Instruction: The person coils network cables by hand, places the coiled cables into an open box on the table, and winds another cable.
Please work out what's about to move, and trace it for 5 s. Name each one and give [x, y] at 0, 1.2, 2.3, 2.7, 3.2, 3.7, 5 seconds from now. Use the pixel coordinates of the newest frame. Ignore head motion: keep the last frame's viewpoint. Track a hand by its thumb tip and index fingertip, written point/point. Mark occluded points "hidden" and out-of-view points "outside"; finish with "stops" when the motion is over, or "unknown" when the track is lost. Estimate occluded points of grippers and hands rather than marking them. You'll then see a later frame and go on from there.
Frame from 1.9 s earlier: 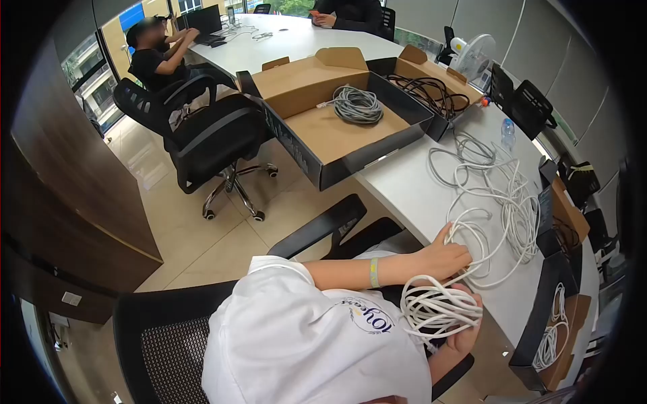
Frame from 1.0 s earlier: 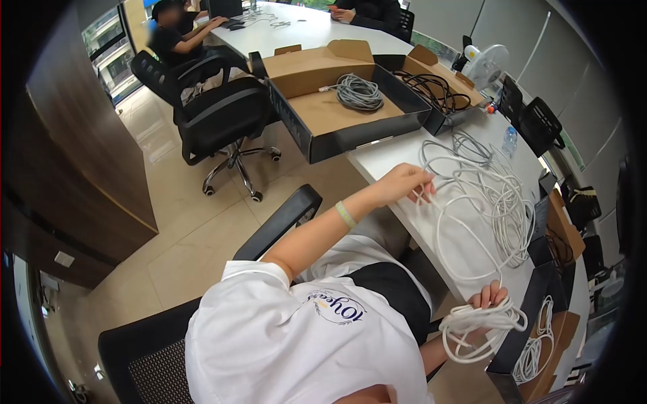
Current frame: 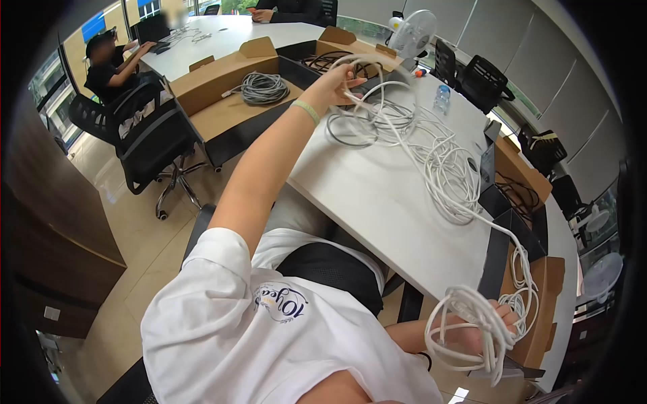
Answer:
white network cable: [471, 329] [468, 301] [432, 309] [434, 322] [426, 264] [385, 249] [360, 250]
left hand: [349, 66]/[348, 76] [330, 221]/[362, 158] [332, 256]/[364, 233] [389, 161]/[423, 118] [386, 246]/[422, 181] [339, 281]/[384, 182] [342, 227]/[369, 212]

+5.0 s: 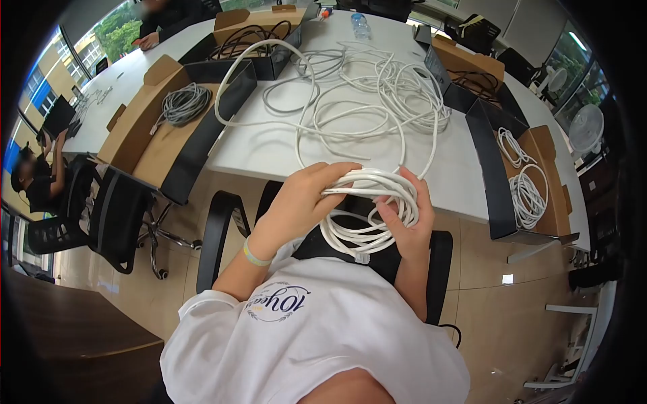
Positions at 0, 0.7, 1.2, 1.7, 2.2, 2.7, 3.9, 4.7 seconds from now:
white network cable: [368, 206] [284, 193] [272, 230] [307, 242] [344, 241] [348, 254] [327, 179] [171, 145]
left hand: [339, 193]/[357, 165] [259, 186]/[254, 183] [197, 228]/[220, 192] [277, 172]/[327, 193] [368, 186]/[348, 141] [370, 232]/[370, 173] [287, 165]/[294, 144] [181, 135]/[184, 125]
right hand: [379, 207]/[402, 168] [445, 171]/[467, 143] [387, 187]/[400, 136] [364, 184]/[349, 151] [347, 214]/[342, 158] [352, 220]/[355, 196] [414, 198]/[436, 157] [483, 209]/[477, 189]

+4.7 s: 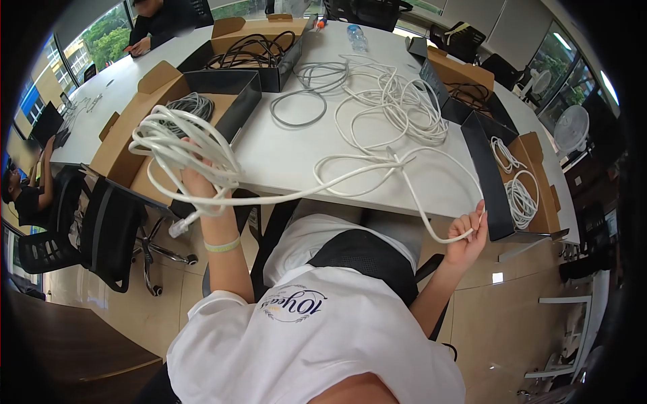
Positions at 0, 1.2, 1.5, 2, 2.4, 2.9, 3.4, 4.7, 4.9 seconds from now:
white network cable: [188, 160] [382, 176] [393, 190] [426, 173] [468, 203] [406, 235] [440, 251] [339, 286] [346, 276]
left hand: [197, 149]/[199, 138] [360, 163]/[359, 148] [355, 171]/[367, 179] [369, 216]/[359, 166] [375, 216]/[400, 219] [271, 135]/[306, 117] [203, 130]/[231, 109] [405, 140]/[388, 115] [374, 119]/[367, 103]
right hand: [485, 215]/[479, 198] [407, 208]/[423, 169] [434, 214]/[417, 184] [466, 200]/[459, 192] [508, 226]/[500, 216] [462, 249]/[441, 228] [484, 266]/[476, 235] [361, 291]/[340, 271] [371, 280]/[353, 260]

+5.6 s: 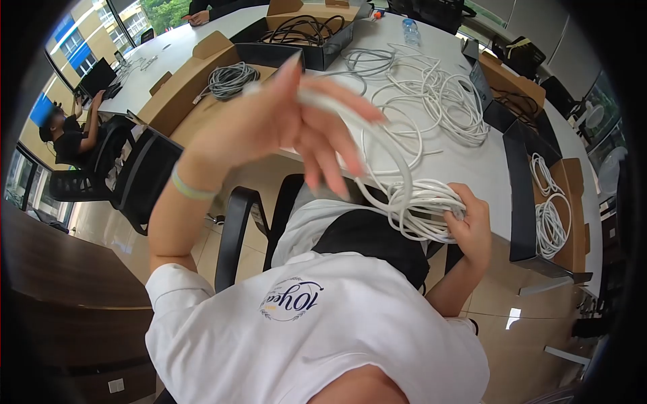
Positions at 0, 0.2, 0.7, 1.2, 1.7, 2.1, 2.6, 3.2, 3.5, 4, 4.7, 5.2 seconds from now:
white network cable: [423, 210] [415, 210] [420, 193] [442, 176] [410, 181] [412, 203] [405, 219] [395, 225] [438, 234] [500, 274] [403, 232] [345, 248]
left hand: [303, 65]/[361, 124] [314, 49]/[297, 74] [359, 59]/[347, 43] [375, 148]/[365, 138] [373, 153]/[380, 150] [382, 163]/[391, 164] [414, 179]/[422, 186] [414, 176]/[423, 196] [389, 156]/[414, 190] [392, 203]/[407, 198] [233, 286]/[306, 247] [403, 131]/[407, 127]
right hand: [447, 213]/[446, 193] [442, 209]/[440, 189] [449, 194]/[447, 177] [470, 180]/[469, 171] [438, 191]/[443, 176] [449, 205]/[449, 195] [435, 221]/[450, 208] [427, 226]/[454, 210] [467, 240]/[473, 229] [506, 252]/[499, 249] [450, 219]/[459, 206] [375, 223]/[359, 207]

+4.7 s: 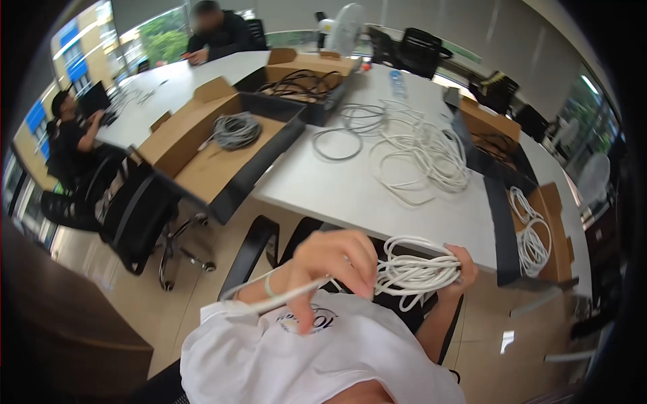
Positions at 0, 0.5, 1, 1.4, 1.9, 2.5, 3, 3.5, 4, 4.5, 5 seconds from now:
white network cable: [414, 273] [369, 290] [363, 290] [362, 292] [365, 287] [370, 292] [417, 278] [450, 275] [431, 271] [381, 287] [443, 304]
left hand: [292, 328]/[355, 290] [422, 199]/[420, 193] [428, 259]/[437, 227] [427, 253]/[433, 246] [425, 215]/[429, 205] [422, 210]/[426, 212] [418, 231]/[417, 241] [403, 266]/[413, 255] [357, 277]/[402, 255] [389, 247]/[386, 237] [363, 303]/[362, 283]
right hand: [445, 258]/[452, 247] [386, 268]/[375, 256] [365, 272]/[352, 262] [362, 267]/[357, 258] [367, 272]/[360, 260] [364, 264]/[369, 253] [446, 242]/[445, 245] [518, 259]/[497, 258] [477, 249]/[486, 242] [403, 260]/[412, 255] [459, 258]/[456, 264]

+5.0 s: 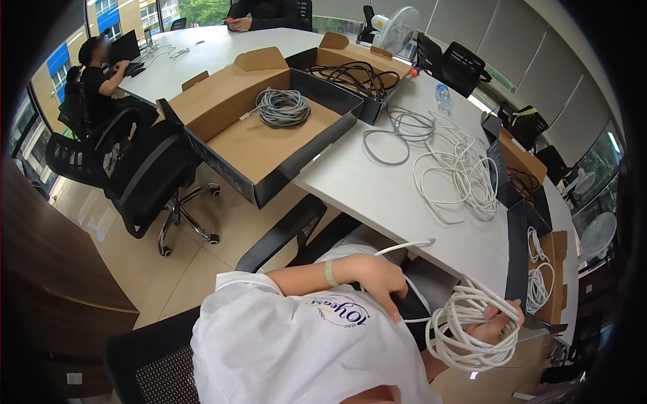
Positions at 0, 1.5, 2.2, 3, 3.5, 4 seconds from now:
white network cable: [471, 327] [431, 299] [428, 295] [425, 306] [463, 279] [462, 263]
left hand: [396, 315]/[393, 293] [438, 266]/[432, 281] [429, 289]/[432, 283] [471, 274]/[466, 276] [471, 303]/[477, 259] [450, 265]/[454, 224]
right hand: [496, 290]/[491, 295] [441, 274]/[445, 271] [430, 278]/[433, 267] [438, 275]/[444, 275] [465, 261]/[480, 243] [476, 254]/[486, 251]

